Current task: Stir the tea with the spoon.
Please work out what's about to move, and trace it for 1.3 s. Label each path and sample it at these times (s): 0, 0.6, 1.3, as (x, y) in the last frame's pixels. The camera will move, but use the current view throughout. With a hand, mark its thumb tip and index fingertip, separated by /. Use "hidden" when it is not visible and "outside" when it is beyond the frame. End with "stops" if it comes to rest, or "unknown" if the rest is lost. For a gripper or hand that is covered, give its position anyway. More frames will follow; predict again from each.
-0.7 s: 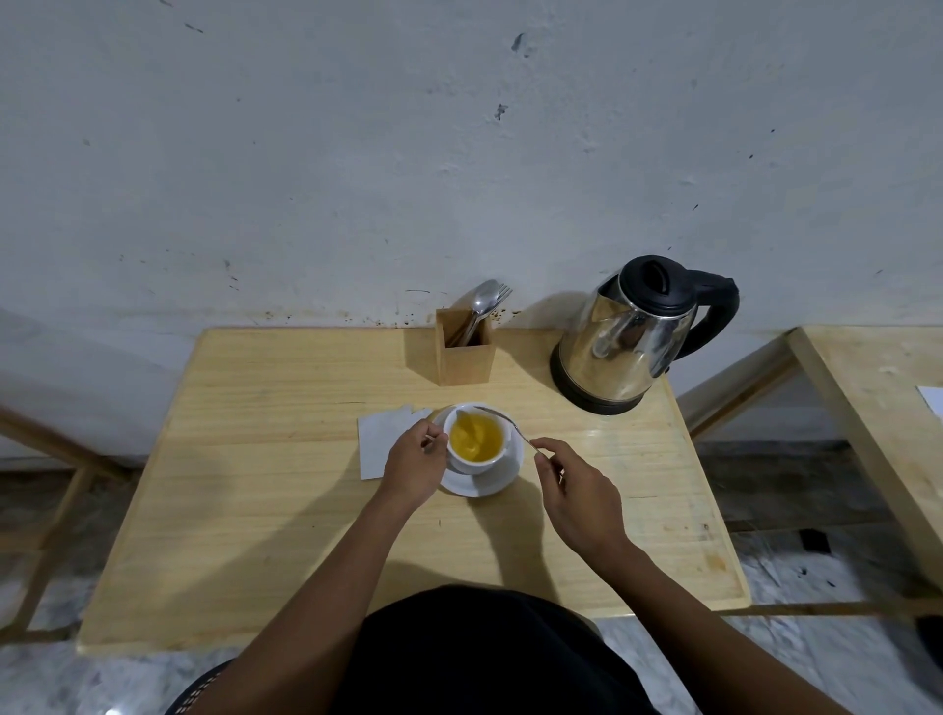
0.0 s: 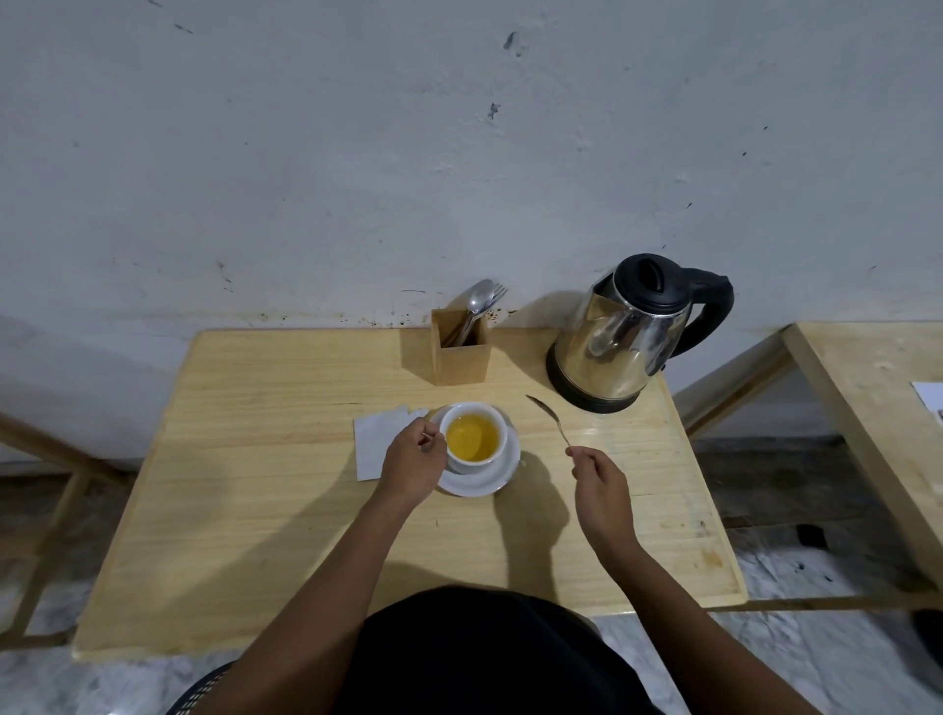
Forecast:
metal teaspoon: (556, 420) (544, 438) (545, 438)
right hand: (581, 454)/(563, 448) (554, 466)/(547, 472) (560, 468)/(555, 465)

